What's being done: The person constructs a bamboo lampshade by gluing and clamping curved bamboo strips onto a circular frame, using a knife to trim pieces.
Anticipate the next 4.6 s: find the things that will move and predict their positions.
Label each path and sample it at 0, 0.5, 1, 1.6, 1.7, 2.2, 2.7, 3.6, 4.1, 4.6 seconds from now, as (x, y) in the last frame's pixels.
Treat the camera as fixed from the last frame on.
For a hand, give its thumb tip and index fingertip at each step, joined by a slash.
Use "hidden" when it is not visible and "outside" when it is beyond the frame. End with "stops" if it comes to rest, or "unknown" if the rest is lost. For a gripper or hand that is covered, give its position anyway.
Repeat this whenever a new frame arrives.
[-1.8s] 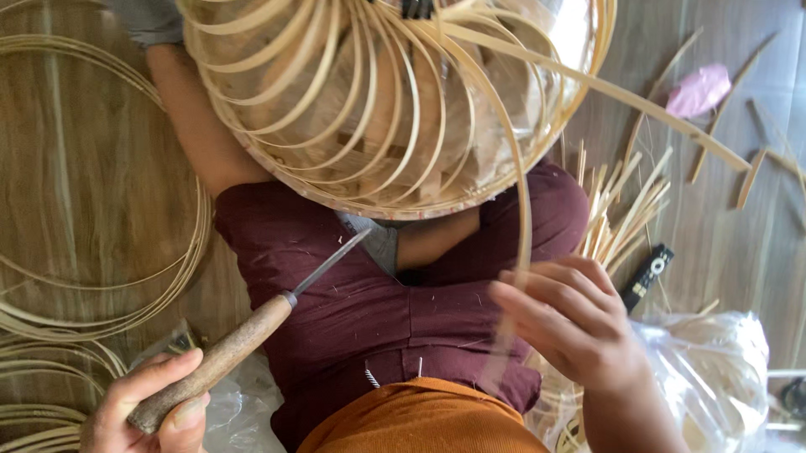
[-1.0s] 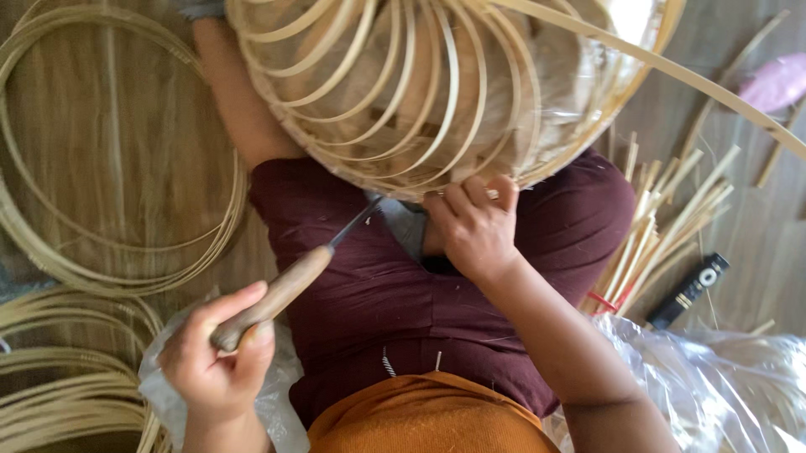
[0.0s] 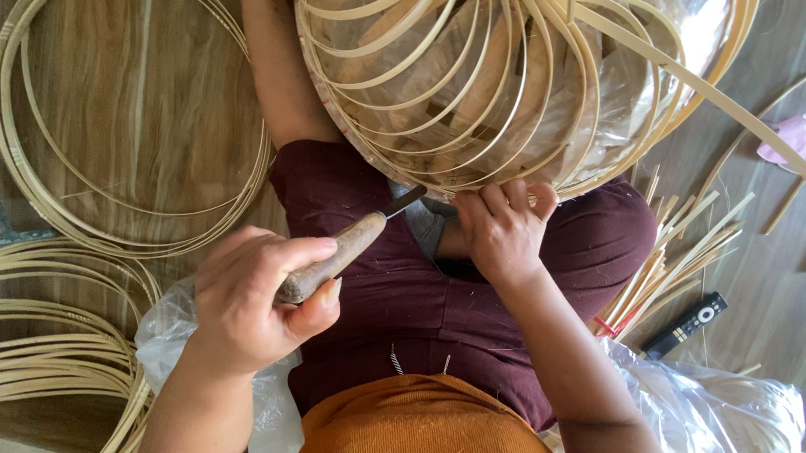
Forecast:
wooden-handled knife: (349, 245) (354, 256) (352, 215) (345, 182) (332, 186) (356, 187) (437, 213) (430, 219) (439, 220) (447, 222)
bamboo lampshade frame on round mold: (516, 63) (515, 60) (519, 60) (518, 58) (513, 60) (527, 59) (573, 61) (585, 73) (565, 79) (561, 79)
thin bamboo strip: (583, 107) (583, 103) (585, 101) (590, 97) (588, 99) (586, 104) (565, 119) stops
thin bamboo strip: (693, 82) (693, 82) (693, 82) (693, 82) (693, 82) (693, 82) (693, 82) (567, 131) (544, 139) (547, 138)
left hand: (341, 280)/(322, 244) (340, 301)/(322, 269) (340, 236)/(329, 222) (342, 195)/(311, 156) (328, 194)/(289, 158) (350, 202)/(308, 166) (424, 256)/(408, 200) (436, 248)/(392, 204) (447, 247)/(405, 209) (453, 255)/(418, 216)
right hand: (457, 201)/(462, 198) (455, 201)/(461, 194) (455, 199)/(460, 194) (457, 203)/(461, 194) (456, 204)/(461, 196) (458, 202)/(456, 192) (681, 188)/(733, 169) (488, 217)/(497, 213) (487, 214)/(495, 209) (479, 211)/(490, 210)

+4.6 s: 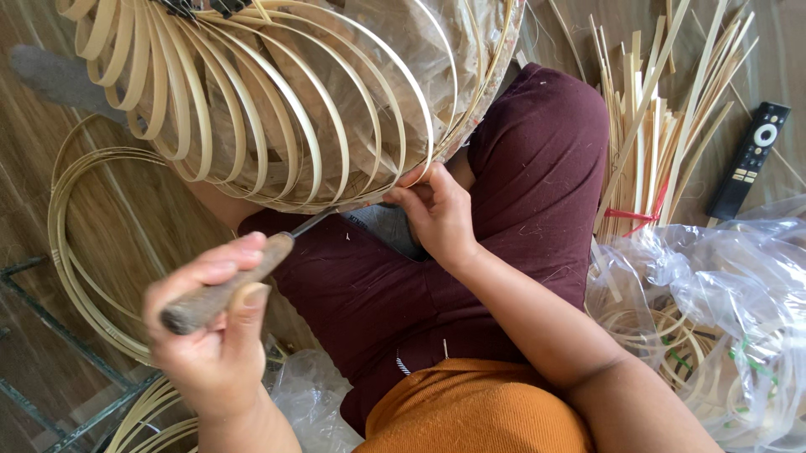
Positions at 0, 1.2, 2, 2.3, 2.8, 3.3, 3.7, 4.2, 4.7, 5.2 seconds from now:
wooden-handled knife: (261, 260) (332, 284) (618, 139) (670, 112) (687, 130) (718, 162) stops
bamboo lampshade frame on round mold: (290, 69) (318, 33) (319, 30) (339, 31) (351, 47) (340, 66) (349, 69) (350, 72) (343, 70) (337, 73)
thin bamboo strip: (416, 82) (403, 25) (403, 25) (403, 25) (403, 25) (410, 51) (428, 61) (397, 65) (422, 67) (400, 69)
left hand: (266, 290)/(223, 275) (405, 241)/(393, 196) (407, 228)/(406, 180) (409, 226)/(407, 176) (406, 227)/(413, 175) (398, 230)/(405, 179) (399, 231)/(405, 180) (395, 228)/(404, 177) (393, 230)/(399, 180) (389, 231)/(396, 179)
right hand: (395, 190)/(403, 183) (293, 290)/(286, 253) outside (635, 134)/(655, 131) (635, 118)/(655, 110) (440, 157)/(434, 148) (483, 135)/(484, 121) (421, 167)/(424, 156) (458, 141)/(461, 125) (440, 125)/(460, 119)

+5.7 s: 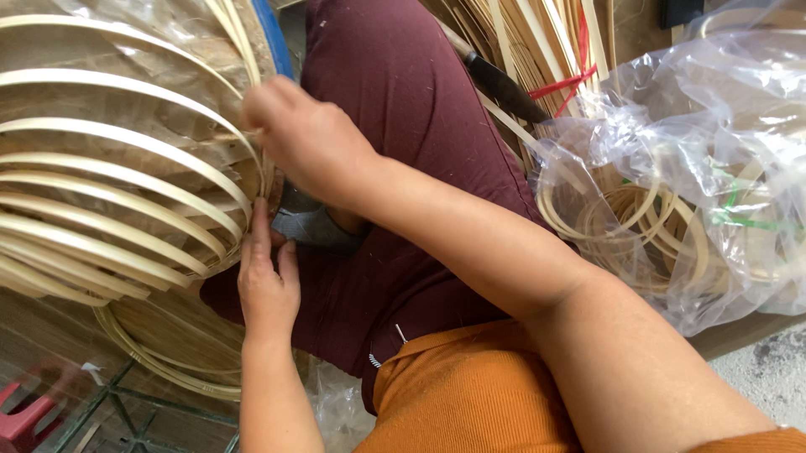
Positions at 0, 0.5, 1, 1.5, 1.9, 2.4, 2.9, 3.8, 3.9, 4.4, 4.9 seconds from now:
bamboo lampshade frame on round mold: (101, 138) (96, 150) (97, 149) (96, 160) (92, 162) (54, 113) (41, 81) (41, 81) (41, 81) (62, 99) (79, 96)
thin bamboo strip: (157, 92) (145, 99) (151, 100) (146, 119) (130, 111) (99, 127) (149, 119) (154, 95) (154, 95) hidden hidden
left hand: (287, 247)/(256, 201) (283, 250)/(251, 204) (284, 249)/(250, 205) (285, 253)/(245, 210) (290, 254)/(245, 215) (239, 274)/(211, 251) (131, 262)/(74, 241) (211, 309)/(177, 306) (237, 286)/(223, 274) (236, 278)/(231, 252) (214, 281)/(219, 257)
right hand: (252, 130)/(252, 118) (252, 187)/(250, 173) (257, 161)/(246, 146) (252, 186)/(237, 179) (239, 196)/(236, 176) (206, 81)/(146, 50) (293, 111)/(254, 79) outside outside outside outside

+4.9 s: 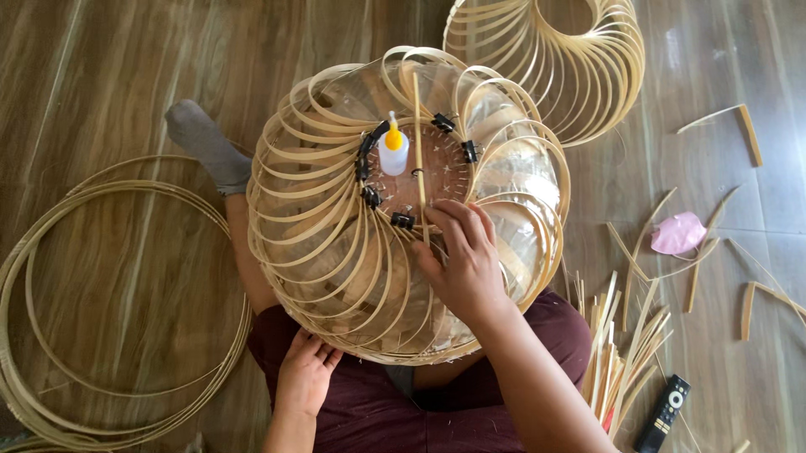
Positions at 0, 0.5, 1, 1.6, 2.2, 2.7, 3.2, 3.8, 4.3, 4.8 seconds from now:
thin bamboo strip: hidden hidden (653, 334) (668, 318) (520, 278) (480, 264) (476, 262) (452, 238) (476, 265) (473, 259)
left hand: (317, 334)/(319, 316) (305, 343)/(271, 316) unknown
right hand: (419, 246)/(431, 208) (422, 227)/(434, 187) (624, 361)/(631, 361) (645, 337)/(650, 333) (520, 286)/(513, 265) (493, 271)/(483, 253) (483, 267)/(478, 252) (415, 232)/(412, 217) (459, 256)/(453, 240) (472, 250)/(468, 243)

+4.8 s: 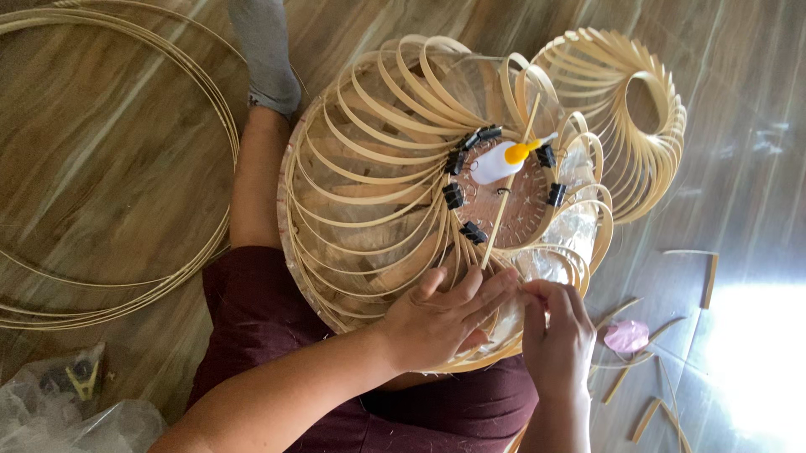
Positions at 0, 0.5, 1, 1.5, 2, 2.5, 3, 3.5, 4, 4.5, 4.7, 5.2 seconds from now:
glue bottle with yellow cap: (500, 161) (500, 161) (500, 161) (500, 161) (613, 222) (549, 310) (545, 311) (550, 316) (541, 305) (603, 279) (588, 234) (542, 205)
thin bamboo strip: (535, 308) (533, 306) (535, 305) (544, 317) (554, 331) hidden hidden hidden hidden (561, 345) (553, 329) (577, 368)
left hand: (485, 335)/(512, 287) (491, 330)/(514, 281) (490, 337)/(512, 283) (494, 332)/(514, 279) (501, 337)/(521, 284) (501, 328)/(523, 283) (502, 326)/(526, 283) (501, 327)/(526, 284) (499, 325)/(525, 282) (499, 322)/(526, 281) (497, 334)/(521, 287) (491, 341)/(510, 292)
right hand: (531, 297)/(532, 289) (529, 291)/(530, 284) (535, 298)/(536, 286) (520, 235)/(548, 211) (583, 229)/(606, 196) (532, 314)/(560, 281) (527, 309)/(559, 278) (530, 316)/(563, 280) (524, 306)/(555, 271) (582, 295)/(609, 262) (558, 251)/(597, 224) (519, 260)/(574, 238)

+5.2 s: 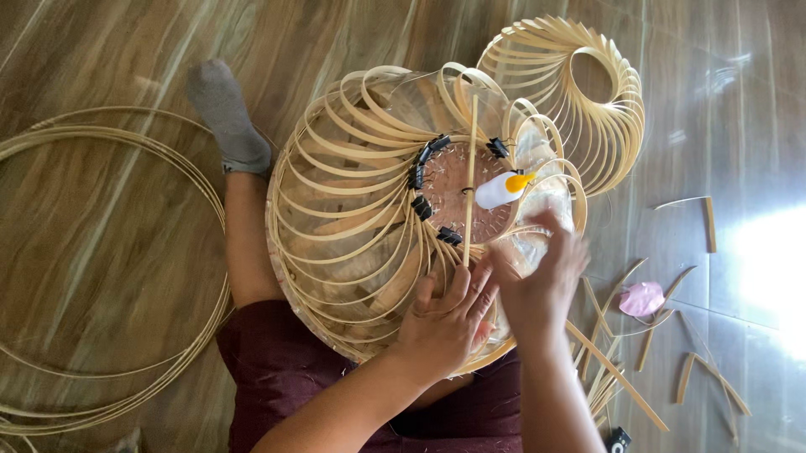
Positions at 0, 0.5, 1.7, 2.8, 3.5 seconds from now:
black binder clip: (518, 174) (518, 174) (509, 189) (477, 241) (460, 237)
thin bamboo strip: (573, 330) (578, 328) (599, 360) (607, 316) hidden
right hand: (488, 241)/(532, 207) (472, 252)/(488, 235) (512, 185)/(520, 194) (476, 244)/(486, 238) (469, 242)/(472, 226)

